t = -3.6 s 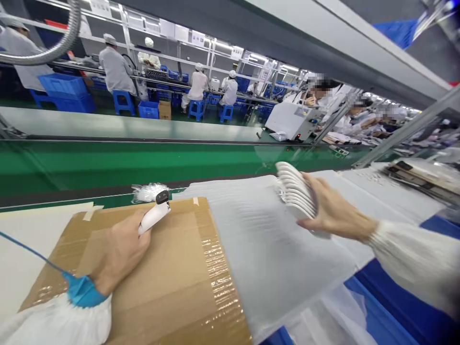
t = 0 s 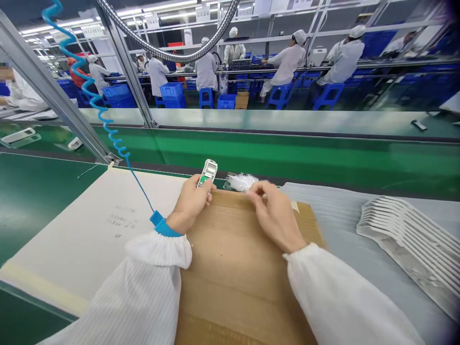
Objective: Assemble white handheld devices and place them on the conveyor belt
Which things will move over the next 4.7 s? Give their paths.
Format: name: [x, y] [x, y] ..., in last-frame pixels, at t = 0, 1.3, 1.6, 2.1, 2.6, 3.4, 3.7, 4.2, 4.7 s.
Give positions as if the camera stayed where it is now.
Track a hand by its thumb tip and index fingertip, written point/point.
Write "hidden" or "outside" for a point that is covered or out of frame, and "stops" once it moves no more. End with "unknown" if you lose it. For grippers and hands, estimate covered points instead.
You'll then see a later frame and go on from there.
white handheld thermometer body with black tip: [207, 175] [246, 185] [232, 185] [248, 191] [279, 213] [253, 196] [240, 198] [188, 144] [176, 140]
stack of white plastic covers: [413, 244] [413, 244] [413, 244] [413, 244] [413, 244] [413, 244] [413, 244] [413, 244] [424, 244]
white plastic cover with window: hidden [285, 200] [254, 194] [250, 200] [282, 220] [254, 201] [240, 197] [188, 144] [176, 140]
left hand: [215, 181]/[214, 186] [249, 196]/[240, 198] [238, 191]/[228, 199] [245, 201]/[246, 188] [272, 229]/[267, 209] [252, 204]/[249, 186] [236, 185]/[232, 210] [201, 151]/[196, 145] [190, 183]/[184, 178]
right hand: [250, 189]/[250, 195] [274, 193]/[286, 176] [246, 193]/[245, 179] [255, 193]/[252, 181] [287, 180]/[280, 199] [269, 179]/[253, 186] [260, 185]/[251, 187] [256, 187]/[253, 183] [383, 238]/[438, 215]

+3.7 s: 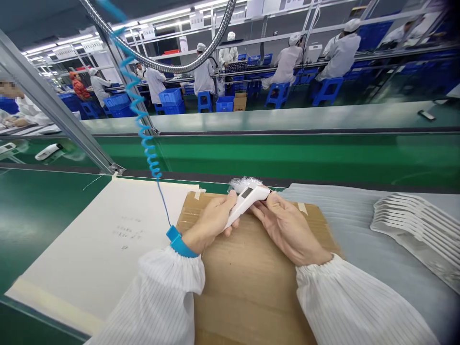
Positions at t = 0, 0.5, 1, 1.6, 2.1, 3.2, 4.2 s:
white handheld thermometer body with black tip: [245, 202] [189, 149] [177, 146] stops
stack of white plastic covers: [420, 233] [420, 233] [445, 245] [459, 245] [437, 228] stops
white plastic cover with window: [244, 201] [189, 149] [177, 146] stops
left hand: [241, 191]/[238, 217] [203, 157]/[198, 152] [193, 190]/[188, 185] [148, 235]/[146, 219] [223, 193]/[221, 184] [233, 194]/[228, 187] [226, 191]/[225, 186]
right hand: [265, 191]/[256, 193] [261, 193]/[258, 188] [400, 240]/[457, 213] [426, 245]/outside [295, 210]/[294, 197] [264, 196]/[266, 188] [265, 209]/[267, 191]

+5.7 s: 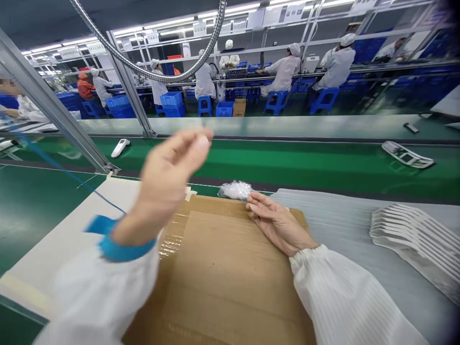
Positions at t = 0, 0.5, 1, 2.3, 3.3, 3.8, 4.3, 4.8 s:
white handheld thermometer body with black tip: [407, 155] [407, 155] [407, 155] [407, 155] [407, 155] [407, 155] [291, 162] [254, 164]

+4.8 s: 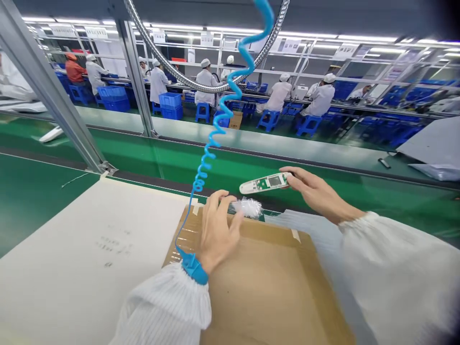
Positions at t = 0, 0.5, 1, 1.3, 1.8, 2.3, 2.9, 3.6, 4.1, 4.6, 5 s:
white handheld thermometer body with black tip: [266, 182] [289, 216] [264, 220] [239, 207] [250, 207] [249, 208] [214, 196] [234, 203] [237, 208] [272, 227] [296, 250]
white plastic cover with window: hidden hidden hidden hidden hidden hidden hidden [440, 307] [260, 220] [266, 232] [294, 256]
left hand: [240, 213]/[237, 202] [270, 230]/[262, 203] [262, 229]/[262, 223] [240, 211]/[241, 213] [247, 219]/[248, 216] [243, 217]/[246, 215] [214, 201]/[214, 200] [242, 208]/[230, 201] [251, 217]/[241, 214] [261, 233]/[263, 219] [289, 266]/[279, 240]
right hand: [286, 175]/[278, 171] [319, 216]/[304, 205] [283, 215]/[276, 210] [272, 217]/[270, 227] [255, 205]/[252, 211] [253, 209]/[252, 217] [248, 212]/[242, 204] [419, 289]/[438, 309] [266, 224]/[263, 204] [273, 230]/[266, 216] [315, 216]/[295, 231]

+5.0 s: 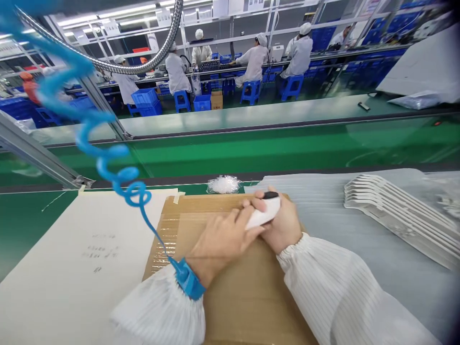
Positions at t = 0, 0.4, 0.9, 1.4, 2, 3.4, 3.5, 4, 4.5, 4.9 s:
white handheld thermometer body with black tip: [262, 212] [271, 215] [216, 210] [248, 201] [231, 200] [221, 222] [222, 222] [176, 161] [164, 156] [164, 156]
white plastic cover with window: [264, 218] [273, 221] [216, 212] [248, 205] [231, 199] [218, 221] [219, 221] [176, 161] [164, 156] [164, 156]
left hand: [261, 228]/[254, 207] [264, 230]/[253, 209] [250, 208]/[243, 193] [235, 207]/[237, 204] [232, 195]/[232, 214] [227, 192]/[240, 216] [230, 196]/[239, 218] [186, 163]/[182, 163] [193, 173]/[188, 168] [203, 198]/[203, 192]
right hand: [275, 176]/[262, 195] [271, 181]/[267, 198] [239, 195]/[233, 200] [268, 180]/[258, 187] [252, 184]/[240, 185] [237, 200]/[237, 191] [237, 200]/[237, 190] [238, 193]/[238, 184] [241, 194]/[241, 182] [239, 197]/[240, 182]

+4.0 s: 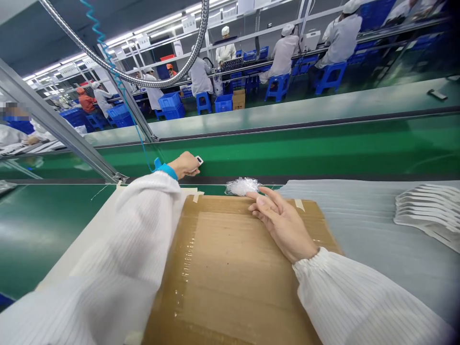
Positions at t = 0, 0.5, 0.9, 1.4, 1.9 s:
white handheld thermometer body with black tip: [197, 161] [187, 156] stops
white plastic cover with window: [197, 161] [186, 156] stops
left hand: [206, 162]/[202, 163] [212, 173]/[208, 168] [222, 197]/[221, 192] [219, 198]/[217, 191] [218, 198]/[217, 191]
right hand: [258, 195]/[258, 186] [261, 196]/[262, 184] [259, 200]/[261, 184] [256, 206]/[260, 188] [256, 205]/[259, 189]

